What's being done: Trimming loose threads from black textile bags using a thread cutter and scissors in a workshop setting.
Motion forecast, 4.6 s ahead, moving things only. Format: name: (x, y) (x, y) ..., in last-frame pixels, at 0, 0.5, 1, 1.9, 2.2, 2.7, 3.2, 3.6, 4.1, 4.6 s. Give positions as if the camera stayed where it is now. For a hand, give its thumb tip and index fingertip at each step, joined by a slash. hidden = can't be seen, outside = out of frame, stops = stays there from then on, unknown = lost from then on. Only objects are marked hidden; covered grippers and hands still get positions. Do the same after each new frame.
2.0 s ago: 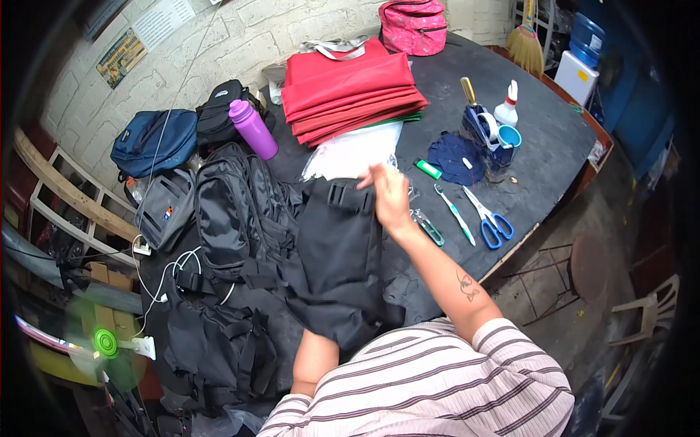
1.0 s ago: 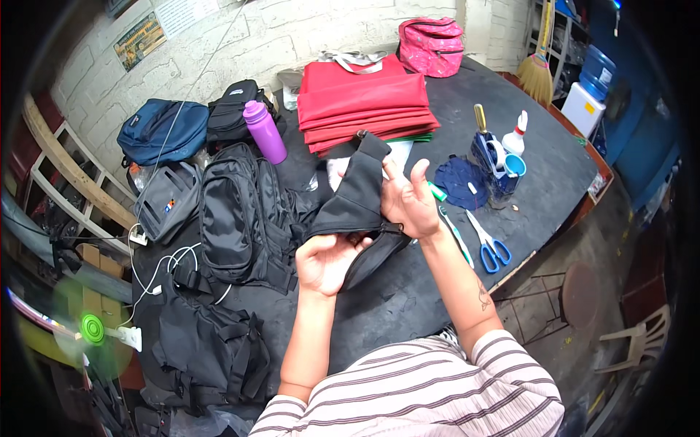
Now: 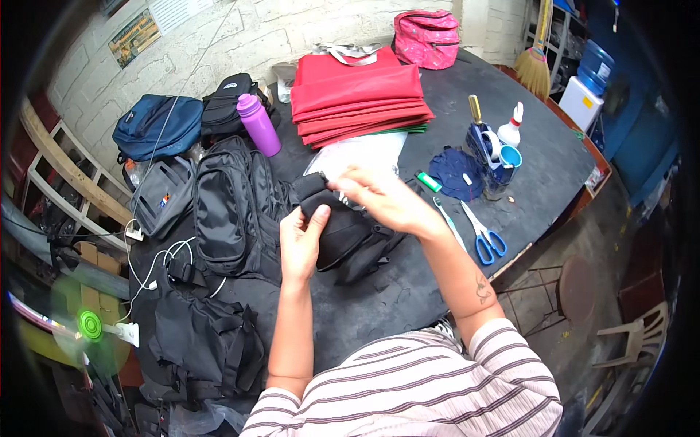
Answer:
teal and white toothbrush: (451, 223) (451, 223) (448, 220) (381, 246) (357, 258) (354, 257) (373, 267) (370, 273) (365, 264) (360, 255)
left hand: (325, 208)/(329, 199) (309, 209)/(300, 184) (310, 201)/(295, 180) (301, 197)/(325, 188) (294, 202)/(311, 185) (304, 214)/(320, 192) (341, 201)/(364, 205) (328, 198)/(355, 211) (333, 205)/(356, 208) (296, 205)/(316, 190)
right hand: (340, 190)/(341, 192) (376, 235)/(375, 215) (450, 227)/(458, 225) (391, 251)/(393, 252) (372, 258)/(372, 259) (372, 254)/(370, 272) (383, 261)/(384, 275) (380, 274)/(381, 277) (369, 269)/(375, 282) (377, 260)/(375, 272)

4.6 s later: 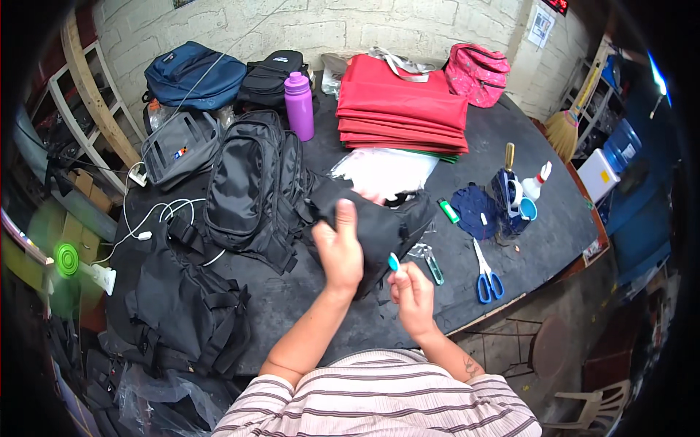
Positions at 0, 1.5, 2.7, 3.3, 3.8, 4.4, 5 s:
black Yamaha waist bag: (377, 232) (395, 236) (383, 228) (390, 230) (401, 249) (404, 249) (361, 220)
teal and white toothbrush: (394, 264) hidden (394, 267) (406, 262) hidden hidden (459, 254)
left hand: (343, 198)/(362, 189) (373, 183)/(389, 185) (353, 199)/(345, 229) (366, 200)/(368, 207) (401, 211)/(399, 211) (403, 205)/(402, 219) (296, 165)/(327, 170)
right hand: (398, 273)/(392, 284) (409, 264)/(399, 271) (390, 269)/(386, 274) (401, 265)/(396, 279) (418, 263)/(416, 287) (425, 263)/(423, 285) (462, 270)/(468, 263)

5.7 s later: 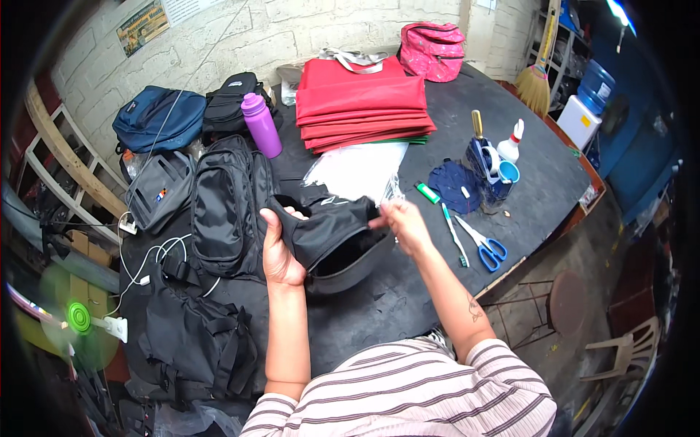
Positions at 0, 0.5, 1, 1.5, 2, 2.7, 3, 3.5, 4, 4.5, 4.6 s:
black Yamaha waist bag: (337, 243) (350, 236) (356, 247) (358, 244) (363, 240) (349, 243) (358, 247) (361, 254) (354, 259) (367, 258) (371, 258)
left hand: (261, 212)/(285, 211) (257, 219)/(276, 222) (277, 220)/(298, 217) (263, 217)/(275, 213) (317, 186)/(334, 180) (355, 190)/(333, 177) (354, 208)/(310, 181) (293, 213)/(269, 202) (353, 208)/(347, 204) (310, 212)/(323, 212) (313, 217)/(334, 215)
right hand: (384, 202)/(383, 211) (420, 161)/(425, 156) (409, 170)/(420, 164) (419, 169)/(424, 154) (420, 184)/(424, 183) (362, 232)/(366, 227) (395, 196)/(399, 198) (414, 220)/(404, 215) (400, 222)/(378, 231) (392, 271)/(376, 214) (401, 270)/(382, 214)

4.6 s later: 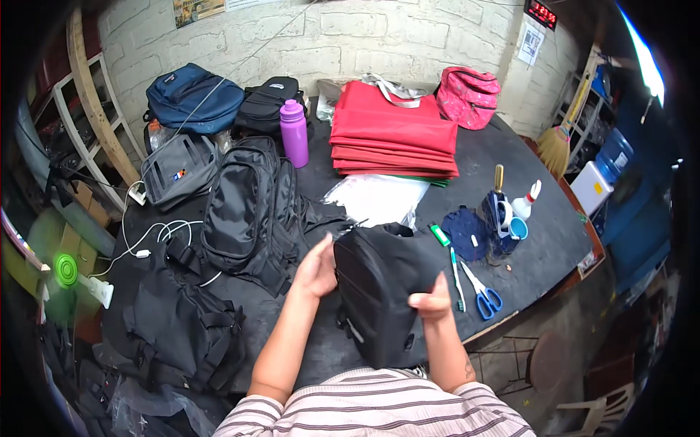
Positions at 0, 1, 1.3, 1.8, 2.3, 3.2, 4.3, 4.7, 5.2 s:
black Yamaha waist bag: (382, 286) (370, 254) (364, 246) (378, 245) (380, 247) (370, 282) (386, 307) (389, 316) (389, 319)
left hand: (333, 235)/(353, 238) (279, 202)/(303, 193) (265, 197)/(291, 186) (297, 183)/(319, 176) (309, 176)/(287, 188) (342, 209)/(344, 222) (367, 247)/(361, 258) (358, 252)/(358, 261) (357, 258)/(355, 261)
right hand: (411, 303)/(403, 248) (447, 208)/(448, 208) (424, 213)/(413, 212) (453, 193)/(451, 188) (456, 200)/(453, 193) (495, 216)/(504, 213) (358, 278)/(367, 250) (352, 279)/(362, 255) (356, 285)/(363, 253)

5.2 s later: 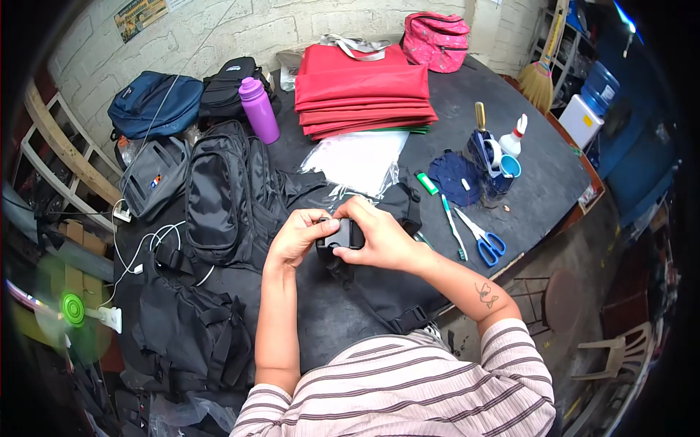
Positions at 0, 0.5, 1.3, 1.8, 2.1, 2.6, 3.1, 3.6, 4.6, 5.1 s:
black Yamaha waist bag: (383, 282) (381, 280) (362, 272) (363, 274) (369, 279) (373, 278) (362, 263) (362, 267) (360, 263) (360, 257)
left hand: (336, 224)/(336, 227) (341, 222)/(339, 225) (337, 204)/(336, 210) (339, 210)/(338, 213) (334, 218)/(338, 218) (320, 201)/(328, 205) (270, 188)/(265, 169) (262, 229)/(255, 206) (360, 176)/(358, 174) (348, 158)/(345, 163)
right hand: (340, 252)/(341, 218) (346, 245)/(346, 217) (356, 235)/(365, 200) (351, 247)/(354, 186) (339, 258)/(341, 176) (358, 237)/(360, 179) (415, 193)/(406, 157) (433, 187)/(446, 176) (432, 214)/(434, 194) (424, 195)/(429, 188)

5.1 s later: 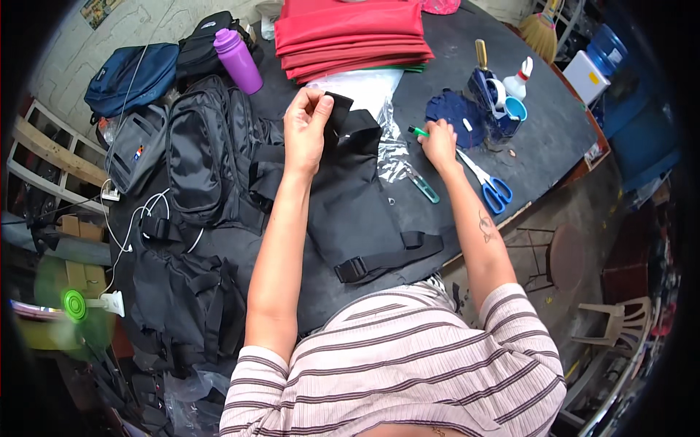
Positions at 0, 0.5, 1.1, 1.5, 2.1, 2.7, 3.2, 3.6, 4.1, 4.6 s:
black Yamaha waist bag: (352, 208) (358, 218) (352, 229) (353, 226) (356, 227) (356, 231) (356, 231) (357, 232) (345, 191) (335, 183)
green lighter: (420, 132) hidden hidden hidden (362, 142) (354, 150) (355, 151) (359, 151) (444, 171) (450, 173)
left hand: (333, 97)/(329, 103) (319, 106)/(334, 111) (315, 116)/(329, 123) (321, 117)/(337, 125) (316, 114)/(333, 122) (314, 118)/(329, 123) (315, 116)/(325, 124) (315, 114)/(328, 123) (314, 32)/(314, 23) (382, 220)/(371, 222)
right hand: (422, 138)/(428, 131) (372, 133)/(366, 132) unknown

